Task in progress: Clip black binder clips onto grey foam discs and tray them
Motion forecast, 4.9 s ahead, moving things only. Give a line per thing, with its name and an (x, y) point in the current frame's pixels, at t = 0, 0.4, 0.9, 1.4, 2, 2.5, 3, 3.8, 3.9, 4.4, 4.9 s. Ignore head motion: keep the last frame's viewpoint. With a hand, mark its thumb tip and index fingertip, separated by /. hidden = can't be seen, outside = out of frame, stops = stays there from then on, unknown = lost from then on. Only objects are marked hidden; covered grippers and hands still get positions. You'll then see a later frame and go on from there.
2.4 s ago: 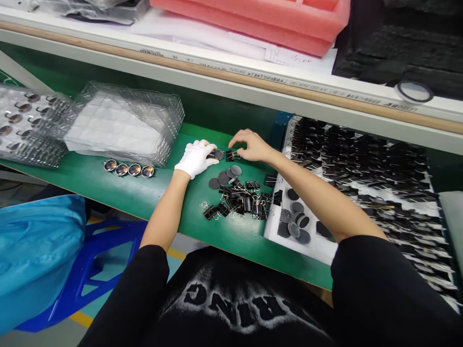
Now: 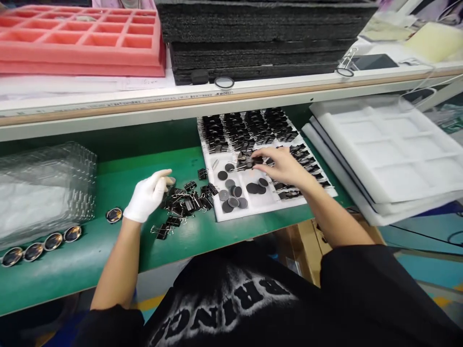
round watch case: (114, 215) (114, 215) (114, 215) (114, 215) (147, 186) (153, 180) hidden hidden hidden hidden hidden
grey foam disc: hidden hidden hidden hidden (168, 172) (155, 176) (155, 176) (156, 174) (158, 176) (161, 176) (165, 173)
black binder clip: hidden hidden hidden hidden hidden hidden (190, 188) (172, 171) stops
left hand: (164, 179)/(171, 172) (163, 177)/(170, 174) (165, 186)/(166, 174) (162, 182)/(167, 181) (153, 191)/(147, 185) (160, 183)/(155, 178) (161, 180)/(154, 175) (163, 182)/(154, 167) (164, 181)/(158, 172) (166, 181)/(162, 171) (168, 178)/(165, 167)
right hand: (251, 167)/(245, 162) (254, 163)/(253, 159) (265, 185)/(258, 190) (207, 176)/(202, 171) (166, 168)/(159, 169) (156, 179)/(157, 173) (191, 192)/(193, 187) (152, 148)/(159, 151) (153, 149)/(160, 150) (162, 148)/(165, 149) (163, 149)/(166, 149)

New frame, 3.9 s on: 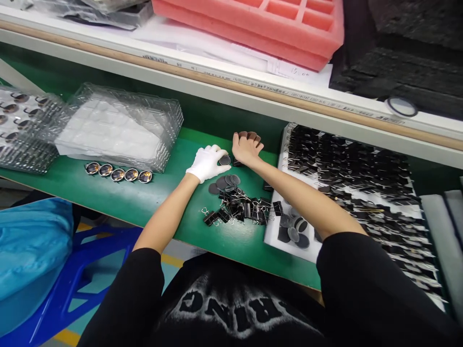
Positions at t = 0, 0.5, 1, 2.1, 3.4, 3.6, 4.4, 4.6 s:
grey foam disc: (225, 160) (227, 161) (231, 160) (226, 160) (230, 161) (233, 156) (361, 215) (356, 217)
black binder clip: (237, 162) (238, 162) (237, 161) (218, 158) (222, 161) (227, 157) (344, 212) (342, 211)
black binder clip: (268, 186) hidden hidden (239, 163) (238, 162) (239, 155) (379, 221) (365, 224)
left hand: (229, 167)/(226, 156) (230, 168)/(229, 156) (232, 166)/(233, 154) (222, 166)/(219, 153) (227, 168)/(223, 157) (225, 151)/(222, 157) (227, 141)/(227, 152) (228, 143)/(226, 153)
right hand: (236, 132)/(238, 135) (244, 135)/(242, 137) (243, 136)/(243, 137) (235, 150)/(237, 144) (249, 135)/(247, 138) unknown

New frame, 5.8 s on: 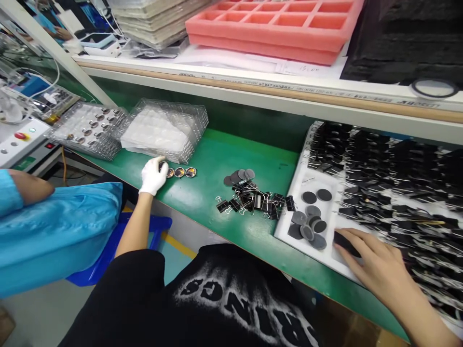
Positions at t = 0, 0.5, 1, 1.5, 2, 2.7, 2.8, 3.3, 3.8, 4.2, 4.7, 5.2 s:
round watch case: (191, 172) (223, 172) (234, 157) (246, 160) (244, 162) hidden hidden hidden hidden hidden hidden hidden
round watch case: (180, 173) (211, 170) hidden hidden hidden hidden hidden (216, 160) stops
round watch case: (170, 173) (182, 166) (195, 160) (209, 152) stops
grey foam disc: hidden hidden (302, 188) (254, 162) (251, 156) (247, 160) (247, 160) (248, 159) (249, 159) (248, 160) (252, 162) (252, 162)
black binder clip: hidden hidden hidden hidden hidden (288, 201) (288, 201) (294, 197) (265, 162) (260, 164) stops
left hand: (166, 165)/(164, 158) (216, 174)/(208, 160) (236, 164)/(231, 155) (246, 165)/(247, 156) (247, 168)/(246, 158) (248, 167)/(252, 156) (249, 166)/(252, 156) (250, 165)/(252, 155) (251, 166)/(251, 150) (251, 167)/(250, 157) (254, 168)/(253, 158) (255, 168)/(253, 158)
right hand: (339, 244)/(333, 231) (341, 244)/(335, 233) (303, 184)/(296, 184) (255, 161)/(252, 163) (250, 153)/(250, 154) (267, 185)/(262, 183) (275, 193)/(266, 188) (293, 203)/(294, 191) (263, 169)/(261, 159) (262, 134)/(265, 137) (270, 140)/(271, 139) (271, 135)/(270, 137)

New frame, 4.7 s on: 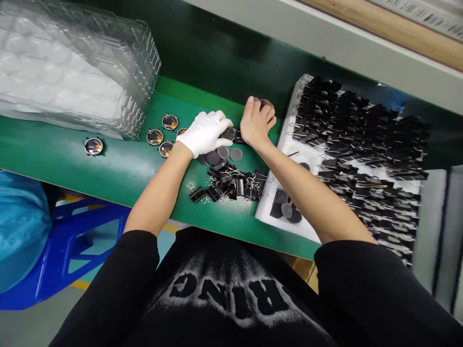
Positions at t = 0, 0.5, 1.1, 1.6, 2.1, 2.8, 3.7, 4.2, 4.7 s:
grey foam disc: (229, 133) (228, 134) (216, 132) (223, 128) (231, 133) (232, 133) (259, 155) (368, 204) (355, 200)
black binder clip: (239, 137) (238, 136) (225, 130) (214, 125) (222, 132) (223, 132) (250, 155) (355, 200) (342, 196)
black binder clip: hidden hidden (260, 155) (242, 136) (241, 137) (240, 135) (273, 158) (385, 212) hidden
left hand: (231, 142)/(229, 127) (232, 143)/(229, 128) (215, 124)/(216, 110) (219, 135)/(217, 119) (227, 141)/(220, 128) (230, 142)/(223, 128) (259, 129)/(238, 160) (257, 139)/(258, 133) (250, 138)/(251, 135)
right hand: (250, 101)/(249, 99) (254, 94)/(250, 97) (264, 155)/(259, 156) (244, 106)/(242, 102) (254, 98)/(257, 97) (257, 98)/(257, 102) (266, 162)/(262, 150) (351, 206)/(349, 196) (341, 202)/(339, 193)

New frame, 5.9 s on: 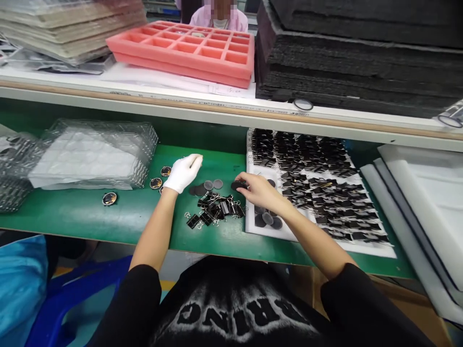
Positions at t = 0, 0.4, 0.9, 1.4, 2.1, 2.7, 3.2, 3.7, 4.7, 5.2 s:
round watch case: (179, 178) (179, 178) (179, 178) (204, 164) hidden hidden hidden hidden hidden hidden
bunch of dark foam discs: (238, 185) (231, 192) stops
grey foam disc: hidden hidden (250, 172) (219, 162) (210, 168) (210, 171) (208, 172) stops
black binder clip: hidden hidden hidden hidden hidden (227, 190) (218, 196) (246, 180) (258, 189) (260, 197)
left hand: (200, 159)/(203, 160) (202, 161)/(204, 161) (167, 173)/(161, 166) (205, 169)/(204, 153) (210, 174)/(209, 158) (203, 172)/(201, 165) (211, 175)/(211, 168) (211, 169)/(211, 162) (192, 192)/(190, 193) (160, 183)/(153, 183)
right hand: (238, 187)/(234, 183) (241, 181)/(231, 177) (250, 173)/(247, 170) (219, 161)/(218, 161) (213, 167)/(212, 163) (219, 197)/(221, 195) (219, 190)/(221, 192) (251, 174)/(248, 177) (264, 184)/(260, 187) (268, 194)/(261, 195)

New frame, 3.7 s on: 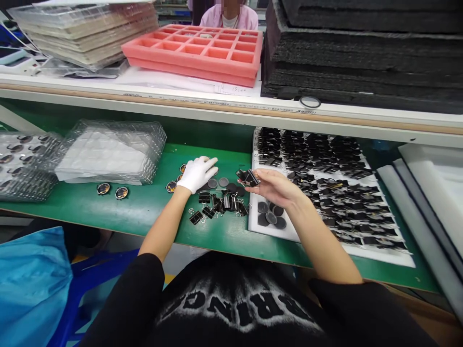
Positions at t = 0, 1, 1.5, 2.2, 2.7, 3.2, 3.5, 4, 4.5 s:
black binder clip: (248, 178) (261, 188) (263, 195) (258, 200) (254, 202) (246, 196) (254, 199) (230, 166) (227, 168)
left hand: (215, 168)/(216, 161) (197, 189)/(195, 191) (165, 178)/(159, 179) unknown
right hand: (253, 173)/(251, 176) (267, 183)/(263, 186) (270, 192)/(264, 194) unknown

